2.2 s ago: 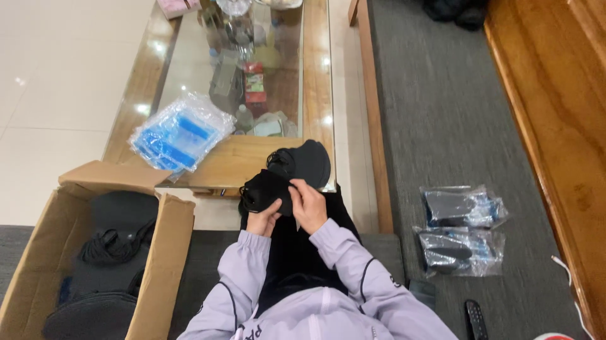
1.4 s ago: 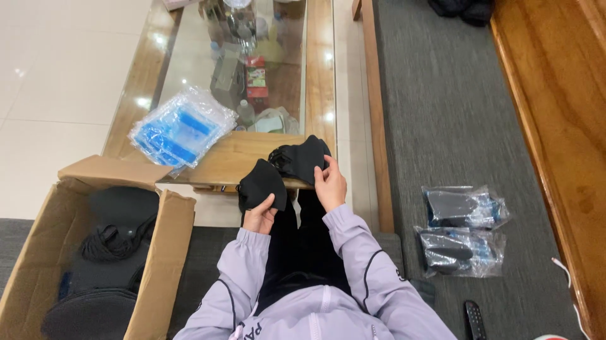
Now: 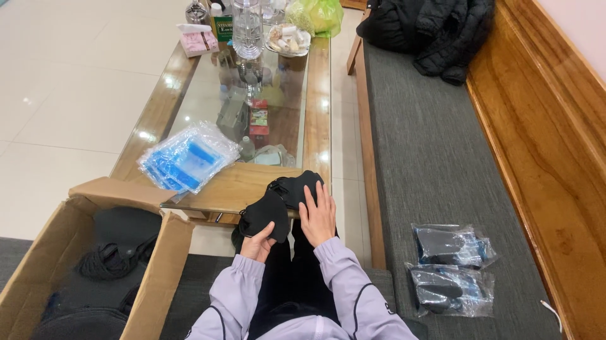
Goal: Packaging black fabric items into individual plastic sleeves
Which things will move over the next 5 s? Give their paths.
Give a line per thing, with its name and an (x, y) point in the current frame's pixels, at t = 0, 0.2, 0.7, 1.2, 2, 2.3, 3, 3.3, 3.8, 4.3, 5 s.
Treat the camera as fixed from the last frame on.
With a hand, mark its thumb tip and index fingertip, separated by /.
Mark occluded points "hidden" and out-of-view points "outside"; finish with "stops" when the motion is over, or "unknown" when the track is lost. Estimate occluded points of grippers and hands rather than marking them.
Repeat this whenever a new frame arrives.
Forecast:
black fabric mask: hidden hidden hidden hidden (274, 203) (274, 205) (305, 191) (305, 190) (306, 189) (304, 190) hidden
left hand: (272, 224)/(264, 209) (278, 224)/(268, 209) (284, 227)/(278, 217) (290, 230)/(285, 224) (273, 221)/(267, 212) (279, 226)/(268, 212) (266, 221)/(262, 212) (271, 223)/(267, 215) (278, 224)/(272, 216) (281, 225)/(274, 215) (286, 227)/(277, 220)
right hand: (302, 203)/(305, 187) (288, 208)/(289, 192) (286, 215)/(287, 193) (286, 210)/(285, 207) (279, 223)/(277, 215) (283, 219)/(283, 214) (316, 201)/(319, 198) (316, 201)/(324, 192) (310, 202)/(315, 192) (309, 202)/(313, 191) (300, 205)/(301, 195)

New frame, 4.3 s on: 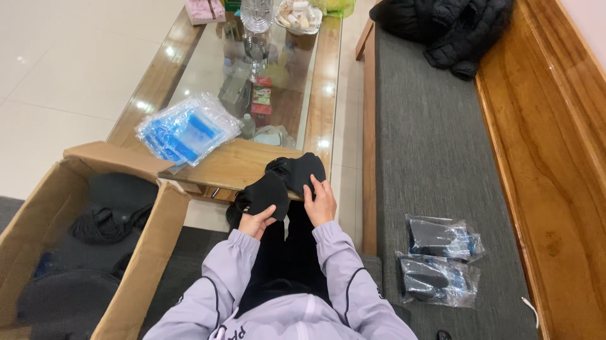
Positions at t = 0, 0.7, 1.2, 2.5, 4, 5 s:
black fabric mask: hidden hidden hidden (268, 195) (300, 168) hidden
left hand: (275, 206)/(269, 195) (281, 208)/(272, 201) (283, 215)/(275, 210) (273, 206)/(264, 203) (273, 206)/(264, 201) (275, 205)/(269, 200)
right hand: (306, 185)/(311, 175) (296, 188)/(298, 177) (284, 204)/(289, 184) (286, 202)/(286, 196) (296, 187)/(302, 168) (272, 200)/(278, 178)

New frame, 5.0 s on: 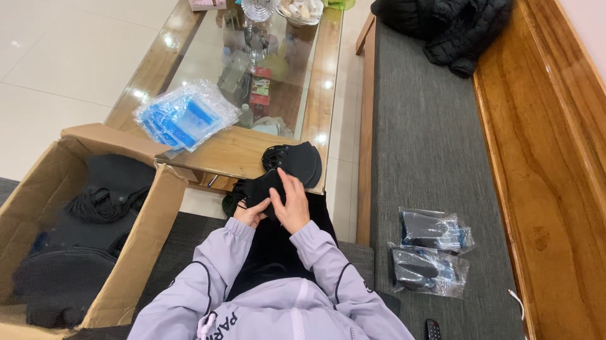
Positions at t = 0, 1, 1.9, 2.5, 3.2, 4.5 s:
black fabric mask: hidden hidden (269, 181) (270, 186) (297, 163) (298, 160)
left hand: (273, 195)/(267, 190) (283, 206)/(275, 202) (271, 194)/(266, 191) (273, 198)/(265, 191) (268, 195)/(259, 189) (272, 196)/(264, 195)
right hand: (272, 190)/(278, 167) (283, 187)/(282, 177) (272, 197)/(274, 188) (282, 186)/(282, 180) (309, 170)/(313, 167) (300, 176)/(305, 161)

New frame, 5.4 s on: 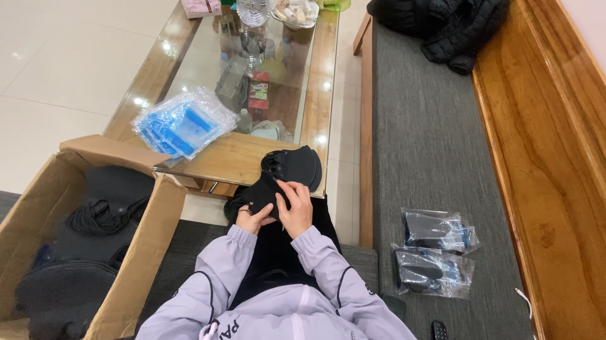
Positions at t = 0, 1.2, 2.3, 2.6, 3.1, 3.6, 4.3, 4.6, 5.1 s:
bunch of black fabric masks: (260, 195) (254, 191) (257, 192) (258, 192) (259, 192) (260, 191) (261, 187) (298, 164) hidden
black fabric mask: (268, 191) (293, 166) (299, 166) (300, 166) (300, 166) hidden hidden hidden hidden
right hand: (278, 193)/(277, 181) (301, 180)/(305, 181) (306, 181)/(309, 172) (306, 181)/(309, 172) (310, 180)/(311, 170) (283, 190)/(281, 186) (280, 190)/(281, 185) (309, 173)/(313, 171) (307, 173)/(329, 161)

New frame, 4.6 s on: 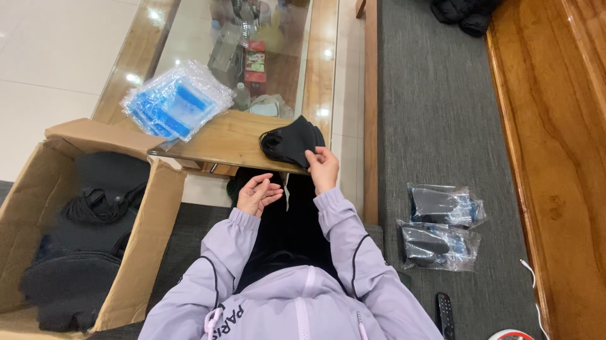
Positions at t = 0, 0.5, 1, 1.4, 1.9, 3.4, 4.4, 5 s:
left hand: (268, 180)/(271, 175) (268, 181)/(271, 175) (283, 173)/(280, 162) (284, 154)/(277, 120) (292, 162)/(292, 124) (288, 161)/(296, 134) (284, 163)/(294, 134) (283, 164)/(292, 135)
right hand: (307, 152)/(312, 149) (304, 152)/(328, 138) (298, 156)/(322, 143) (290, 158)/(302, 147) (296, 160)/(301, 144) (298, 161)/(303, 140) (302, 161)/(302, 146) (303, 162)/(303, 148)

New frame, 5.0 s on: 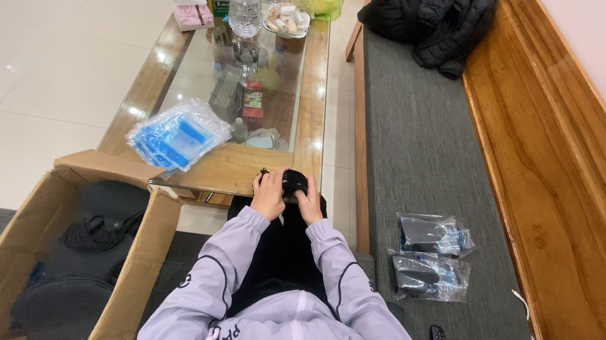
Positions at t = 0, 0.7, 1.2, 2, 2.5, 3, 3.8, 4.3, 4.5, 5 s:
stack of black fabric masks: (286, 182) (286, 182) (287, 181) (286, 191) (276, 199) (284, 197) (288, 202) (317, 188) (307, 185) (295, 188)
clear plastic sleeve with blue print: hidden hidden hidden hidden hidden (183, 137) (184, 133) (258, 175) (256, 177) (255, 172)
left hand: (279, 194)/(288, 167) (277, 195)/(286, 168) (275, 196)/(290, 167) (287, 192)/(259, 169) (275, 194)/(269, 188) (268, 179)/(262, 177) (195, 151)/(192, 141) (275, 210)/(264, 188) (279, 188)/(269, 182) (273, 186)/(270, 184)
right hand: (298, 192)/(298, 179) (294, 191)/(297, 177) (292, 190)/(296, 176) (287, 196)/(292, 186) (280, 202)/(290, 191) (285, 201)/(291, 195) (290, 207)/(297, 200) (315, 194)/(326, 189) (302, 193)/(316, 184) (292, 192)/(301, 184)

